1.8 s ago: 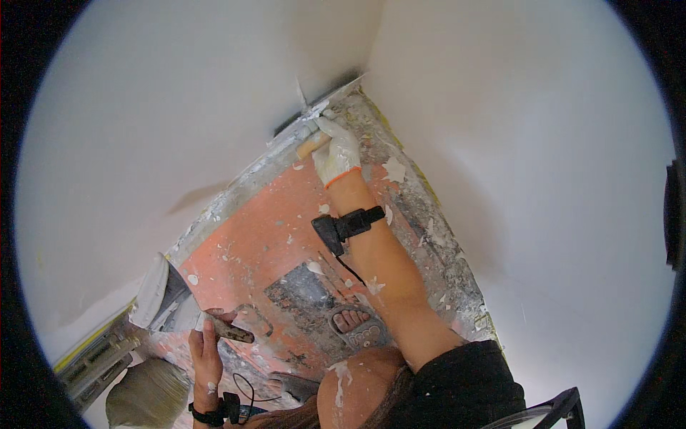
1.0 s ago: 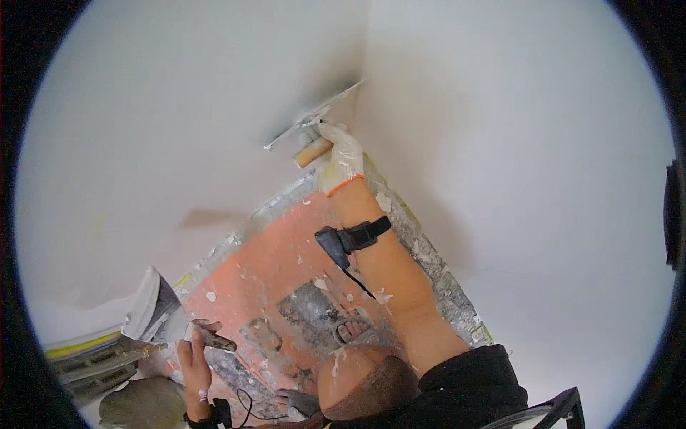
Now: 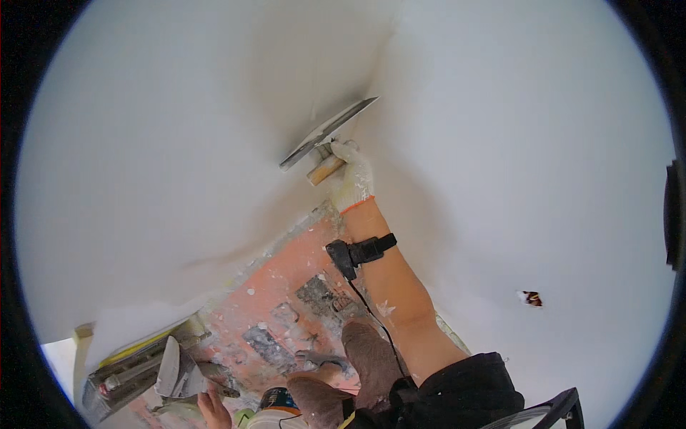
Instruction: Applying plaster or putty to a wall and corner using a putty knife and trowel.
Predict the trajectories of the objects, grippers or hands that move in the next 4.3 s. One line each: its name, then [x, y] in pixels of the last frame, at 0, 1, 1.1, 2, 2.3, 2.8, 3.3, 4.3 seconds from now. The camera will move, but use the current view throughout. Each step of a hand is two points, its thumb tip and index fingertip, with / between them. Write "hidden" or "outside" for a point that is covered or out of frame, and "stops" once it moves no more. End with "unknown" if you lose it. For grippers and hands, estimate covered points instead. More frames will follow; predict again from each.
rectangular steel trowel with wooden handle: [327, 135] [423, 195] [371, 271] [277, 372] [273, 405] outside outside [208, 382]
wide triangular putty knife: [182, 374] [230, 365] [259, 364] [283, 402] outside outside outside outside
left hand: [212, 394]/[207, 390] [255, 385]/[257, 383] [271, 388]/[267, 380] outside/[293, 422] outside outside outside outside
right hand: [333, 143]/[340, 144] [336, 265]/[338, 263] [312, 314]/[314, 311] [280, 365]/[277, 368] [264, 393]/[259, 388] outside outside [221, 393]/[219, 380]

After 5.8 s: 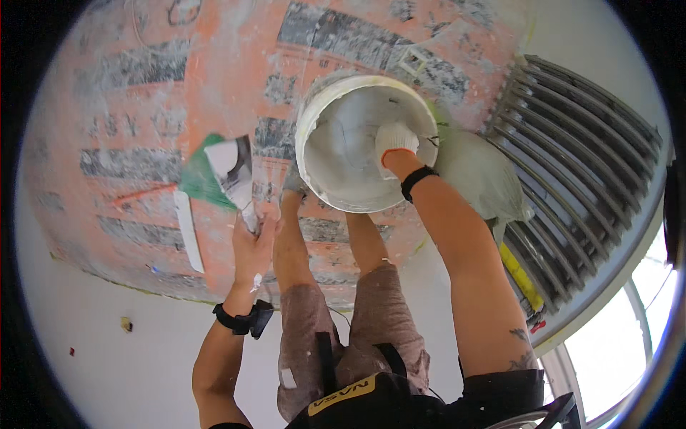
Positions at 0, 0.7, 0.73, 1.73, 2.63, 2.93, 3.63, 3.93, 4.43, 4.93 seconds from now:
rectangular steel trowel with wooden handle: [392, 131] [347, 158] [344, 160] [508, 307] [467, 370] [460, 349] [447, 342] [460, 354] [434, 333] [423, 365]
wide triangular putty knife: [234, 175] [252, 175] [251, 176] [393, 254] [444, 336] [444, 331] [442, 337] [468, 295] [440, 327] [460, 296]
left hand: [273, 215]/[267, 208] [287, 194]/[296, 196] [286, 195]/[295, 197] [369, 307]/[361, 280] [430, 357]/[431, 344] [430, 354]/[433, 342] [460, 316]/[472, 320] [462, 298]/[477, 295] [443, 315]/[460, 317] [423, 331]/[427, 320]
right hand: [382, 141]/[386, 134] [348, 144]/[347, 139] [345, 145]/[345, 140] [519, 300]/[520, 291] [472, 365]/[479, 361] [459, 353]/[466, 343] [460, 334]/[460, 328] [469, 345]/[464, 347] [437, 326]/[442, 332] [405, 341]/[414, 350]

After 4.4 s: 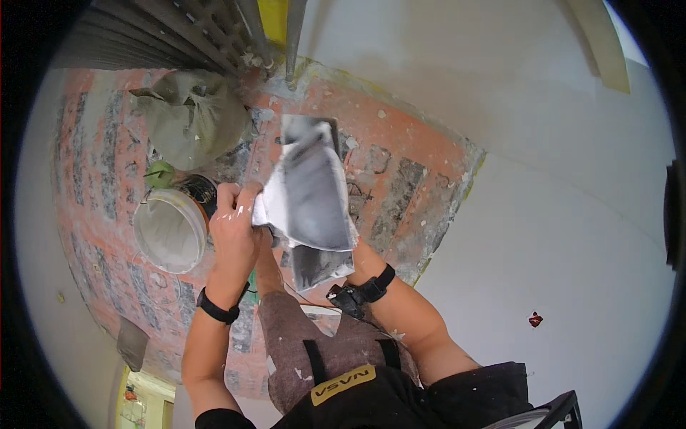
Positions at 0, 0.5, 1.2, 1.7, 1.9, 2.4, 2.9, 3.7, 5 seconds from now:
rectangular steel trowel with wooden handle: [318, 204] [477, 187] [506, 222] [490, 213] [483, 209] [469, 199] [462, 192] [449, 179] [482, 210]
wide triangular putty knife: [305, 195] [229, 187] [309, 217] [311, 235] [320, 231] [315, 208] [311, 208] [308, 202] [307, 227]
left hand: [251, 214]/[256, 188] [283, 236]/[274, 223] [382, 293]/[373, 262] [375, 291]/[367, 269] [378, 285]/[367, 270] [375, 277]/[367, 250] [373, 275]/[364, 250] [371, 273]/[355, 245] [376, 285]/[356, 267]
right hand: [346, 172]/[325, 187] [391, 208]/[414, 201] [419, 236]/[429, 221] [403, 234]/[417, 215] [400, 233]/[419, 214] [389, 228]/[407, 214] [391, 218]/[405, 201] [393, 205]/[405, 191] [399, 232]/[405, 215]

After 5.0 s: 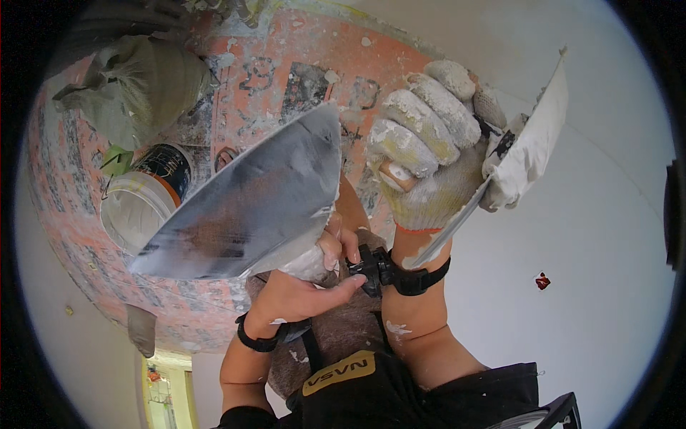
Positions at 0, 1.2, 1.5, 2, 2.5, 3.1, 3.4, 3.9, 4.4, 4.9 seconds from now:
rectangular steel trowel with wooden handle: [509, 172] [520, 184] [516, 171] [510, 168] [521, 165] [537, 150] [531, 123] [450, 132] [411, 155] [474, 61]
wide triangular putty knife: [257, 209] [241, 187] [234, 211] [248, 215] [254, 204] [268, 155] [342, 143] [395, 164] [410, 161] [349, 0]
left hand: [362, 281]/[331, 264] [364, 264]/[330, 240] [365, 261]/[331, 245] [366, 257]/[337, 239] [395, 246]/[355, 229] [364, 208]/[341, 211] [369, 235]/[342, 208] [373, 272]/[362, 222] [314, 113]/[336, 84] [319, 55]/[305, 31]
right hand: [393, 197]/[401, 172] [404, 195]/[445, 180] [395, 197]/[425, 176] [394, 198]/[408, 172] [402, 190]/[415, 169] [472, 204]/[477, 179] [497, 130]/[489, 101] [453, 137]/[437, 101] [431, 113]/[391, 103] [482, 54]/[460, 48]

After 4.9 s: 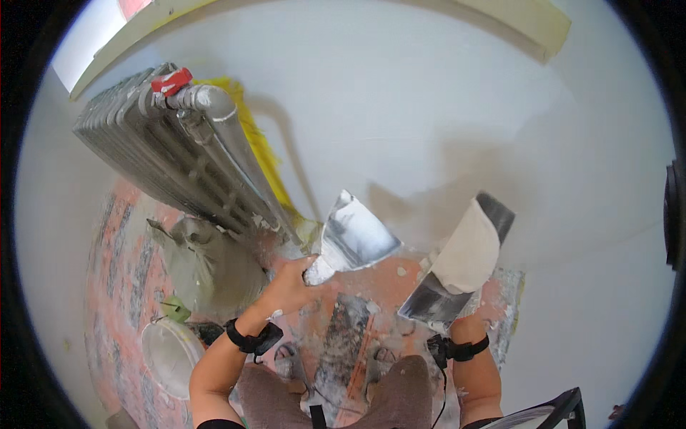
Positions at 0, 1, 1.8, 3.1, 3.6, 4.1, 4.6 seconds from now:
rectangular steel trowel with wooden handle: [459, 261] [435, 255] [412, 194] [354, 37] [270, 54] [299, 28] [545, 106]
wide triangular putty knife: [352, 238] [383, 222] [305, 191] [326, 204] [343, 211] [330, 209] [356, 223]
left hand: [331, 284]/[324, 265] [366, 279]/[365, 254] [326, 245]/[318, 229] [338, 259]/[331, 241] [351, 269]/[349, 248] [340, 268]/[337, 246] [357, 275]/[353, 257]
right hand: [464, 251]/[444, 255] [443, 251]/[448, 241] [438, 215]/[443, 204] [375, 43]/[381, 16] [299, 62]/[302, 41] [318, 34]/[330, 13] [567, 134]/[579, 128]

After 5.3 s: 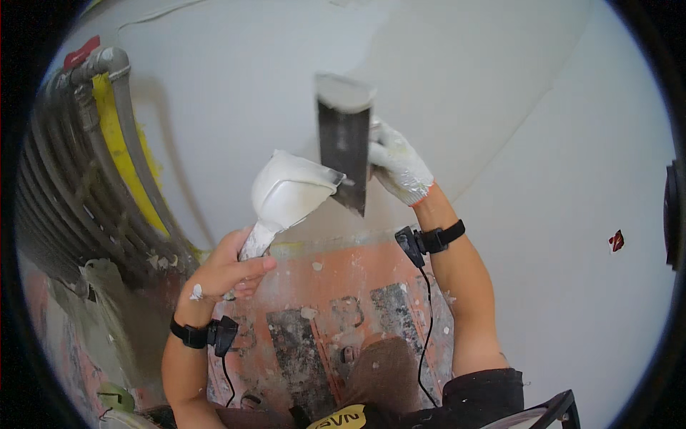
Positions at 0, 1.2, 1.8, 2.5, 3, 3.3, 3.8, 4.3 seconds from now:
rectangular steel trowel with wooden handle: [345, 139] [332, 234] [324, 233] [280, 114] [201, 111] [216, 163] [240, 30] [392, 57]
wide triangular putty knife: [287, 195] [290, 196] [286, 213] [237, 197] [259, 227] [257, 252] [262, 241] [282, 237]
left hand: [274, 263]/[274, 246] [270, 245]/[262, 223] [239, 228]/[248, 210] [238, 248]/[231, 244] [237, 258]/[238, 243] [234, 277]/[237, 262] [240, 273]/[241, 259] [255, 265]/[253, 256]
right hand: [360, 141]/[348, 128] [330, 225]/[315, 230] [319, 234]/[301, 238] [314, 77]/[313, 112] [198, 122]/[217, 115] [218, 183]/[228, 168] [215, 53]/[231, 41] [400, 61]/[392, 62]

